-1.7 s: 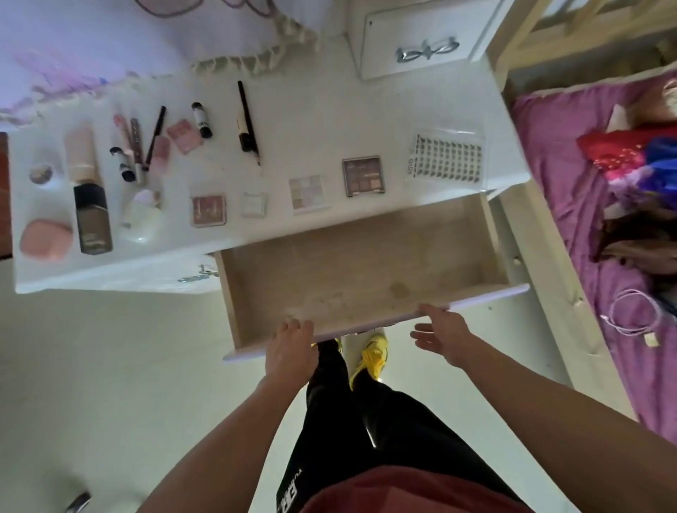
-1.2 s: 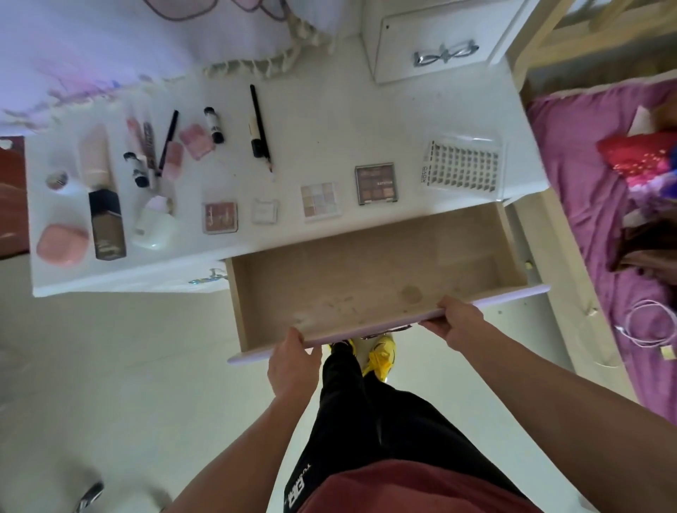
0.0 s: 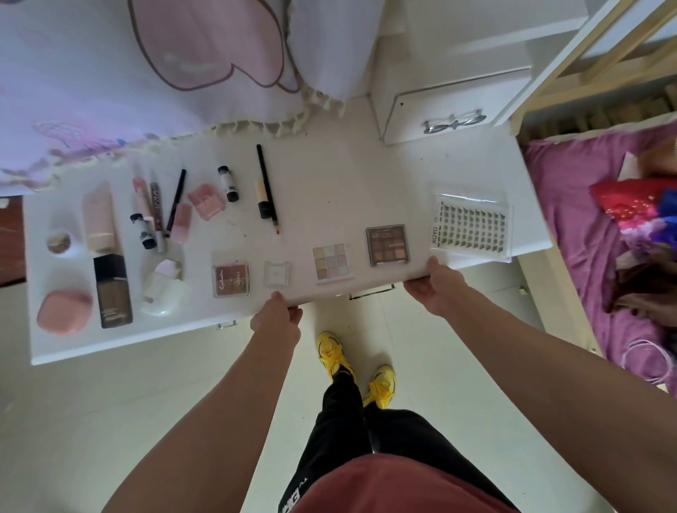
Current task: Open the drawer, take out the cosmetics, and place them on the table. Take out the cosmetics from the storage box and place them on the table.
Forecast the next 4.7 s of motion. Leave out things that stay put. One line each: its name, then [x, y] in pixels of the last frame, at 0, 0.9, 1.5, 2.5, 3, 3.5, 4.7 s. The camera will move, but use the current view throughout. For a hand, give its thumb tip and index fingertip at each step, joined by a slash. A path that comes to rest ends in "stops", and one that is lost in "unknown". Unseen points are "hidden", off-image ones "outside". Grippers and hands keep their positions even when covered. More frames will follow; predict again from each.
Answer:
wooden drawer with lilac front: [365, 290] [397, 310] [397, 310] hidden hidden hidden hidden
left hand: [282, 292]/[281, 300] [283, 449]/[273, 439] outside outside unknown
right hand: [427, 258]/[420, 266] [375, 360]/[385, 346] outside outside unknown

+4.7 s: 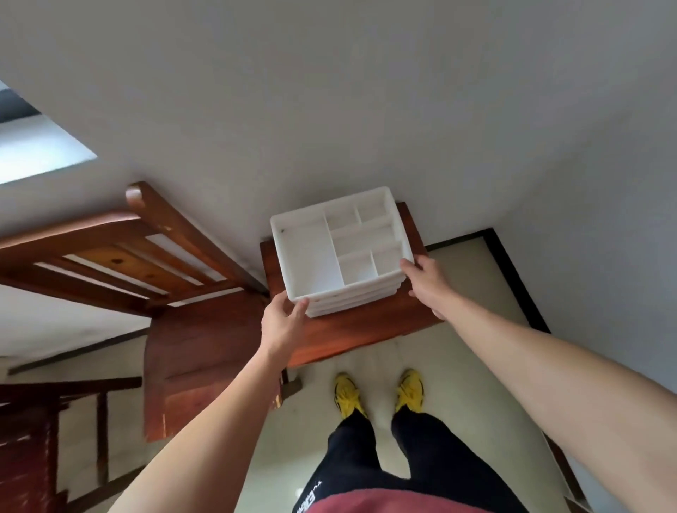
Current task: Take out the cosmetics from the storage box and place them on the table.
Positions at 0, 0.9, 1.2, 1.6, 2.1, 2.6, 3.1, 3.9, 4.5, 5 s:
clear plastic top drawer: [351, 293] [347, 264] [354, 280] [356, 285] stops
round jar with silver lid: hidden hidden [374, 260] [374, 260] [367, 266] [401, 257] [429, 267] [388, 260] [307, 299] [287, 300]
square silver compact: hidden hidden [335, 274] [335, 274] [335, 274] [334, 275] [344, 272] [336, 299] [312, 323] [301, 320]
left hand: [305, 298]/[301, 295] [300, 263]/[295, 272] [311, 295]/[306, 304] [317, 314]/[310, 313] [308, 305]/[300, 302] [338, 277]/[328, 289] [346, 285]/[331, 277] [328, 297]/[333, 294] [304, 301]/[307, 305] [288, 302]/[291, 304]
right hand: [400, 258]/[402, 260] [394, 225]/[395, 233] [402, 262]/[407, 263] [401, 260]/[401, 250] [358, 285]/[381, 256] [387, 280]/[405, 244] [408, 280]/[424, 259] [392, 255]/[389, 257] [341, 283]/[340, 282] [412, 264]/[412, 269]

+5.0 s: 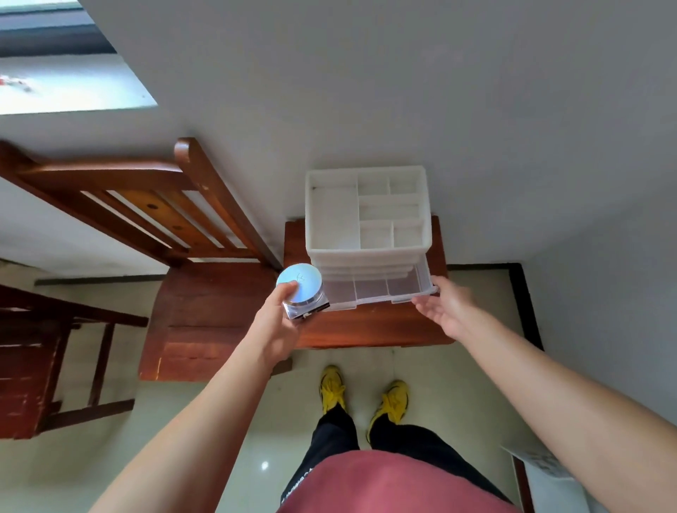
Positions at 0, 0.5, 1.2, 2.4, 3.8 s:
clear plastic top drawer: [370, 286] [368, 257] stops
round jar with silver lid: [299, 283] [305, 233] [334, 286] [329, 330] [297, 316]
square silver compact: [308, 307] [314, 261] [321, 280] hidden [294, 338]
tan makeup palette: hidden hidden hidden [383, 287] [337, 283]
flat gray rectangular case: hidden hidden hidden [344, 286] [323, 277]
left hand: [300, 286]/[302, 288] [307, 237]/[305, 238] [332, 295]/[325, 281] [330, 339]/[319, 335] [297, 322]/[299, 323]
right hand: [431, 280]/[429, 286] [419, 266]/[414, 253] [404, 266]/[410, 252] [401, 286]/[402, 277] [331, 274]/[342, 273]

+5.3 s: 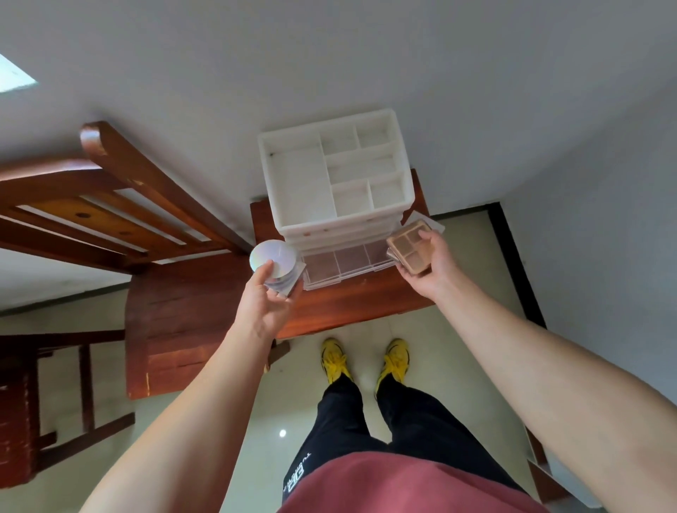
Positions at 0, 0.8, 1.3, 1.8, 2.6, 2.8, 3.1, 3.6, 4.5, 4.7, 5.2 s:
clear plastic middle drawer: [352, 259] [352, 259] [352, 259] [329, 232] [353, 238] [353, 238] hidden hidden hidden hidden hidden
round jar with silver lid: [273, 260] [281, 285] [269, 274] [253, 256] [206, 361] [156, 512] outside outside hidden hidden hidden
square silver compact: [288, 281] [295, 302] [282, 292] [267, 275] [226, 384] outside outside outside hidden hidden hidden
tan makeup palette: [413, 248] [395, 269] [382, 269] [355, 239] [311, 320] [246, 419] outside outside hidden hidden hidden
flat gray rectangular case: [428, 223] [420, 257] [404, 258] [380, 231] [289, 293] [206, 408] outside outside hidden hidden hidden
left hand: [281, 264]/[279, 267] [288, 282]/[287, 289] [276, 273]/[274, 280] [260, 256]/[260, 263] [207, 370]/[211, 367] outside/[167, 508] outside outside unknown
right hand: [414, 234]/[414, 237] [391, 254]/[401, 261] [387, 259]/[387, 266] [358, 227]/[360, 233] [299, 318]/[300, 300] [239, 407]/[233, 396] outside outside unknown

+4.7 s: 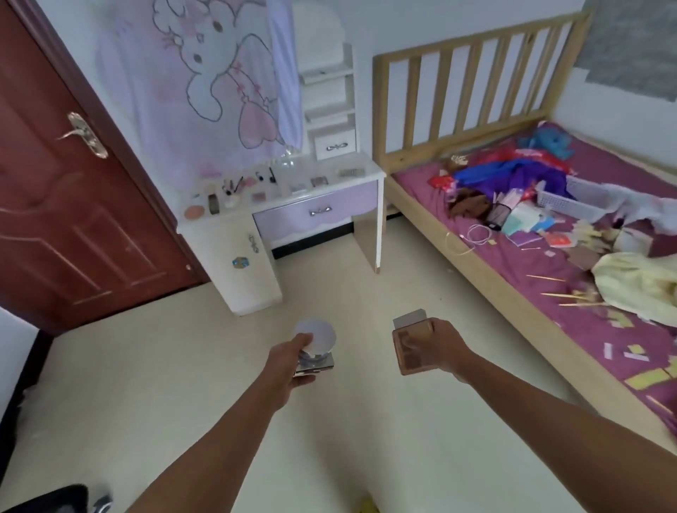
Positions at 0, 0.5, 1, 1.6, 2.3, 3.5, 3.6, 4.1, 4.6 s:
round jar with silver lid: [314, 337] [305, 222] [293, 178] [302, 155] [316, 156] [308, 158] [309, 159] [321, 164] [322, 164]
square silver compact: [314, 364] [306, 238] [295, 187] [303, 162] [317, 161] [309, 161] [309, 162] [294, 169] [301, 173]
tan makeup palette: [416, 347] [366, 206] [337, 156] [346, 131] [349, 125] [321, 107] stops
flat gray rectangular case: [409, 318] [366, 209] [340, 164] [349, 138] [352, 140] stops
left hand: [312, 340]/[314, 348] [305, 222]/[303, 231] [292, 175]/[292, 184] [301, 152]/[301, 160] [315, 154]/[315, 161] [306, 149]/[308, 165] [307, 153]/[309, 166] [295, 171]/[294, 171] [301, 173]/[294, 176]
right hand: [405, 342]/[409, 340] [366, 228]/[370, 226] [339, 175]/[349, 170] [351, 148]/[358, 149] [353, 149]/[359, 152] [311, 155]/[312, 162] [311, 156]/[312, 162] [322, 160]/[325, 163] [328, 160]/[328, 162]

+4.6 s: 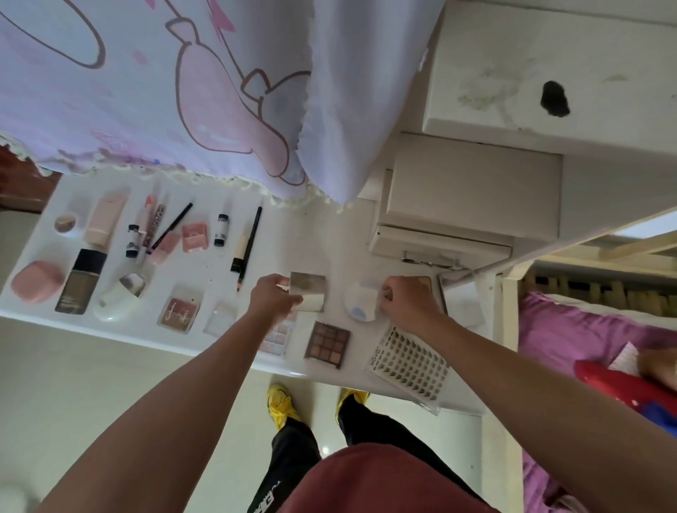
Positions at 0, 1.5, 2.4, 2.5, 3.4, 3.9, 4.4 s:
left hand: [300, 303]/[289, 287] outside outside unknown
right hand: [384, 301]/[383, 299] outside outside outside unknown

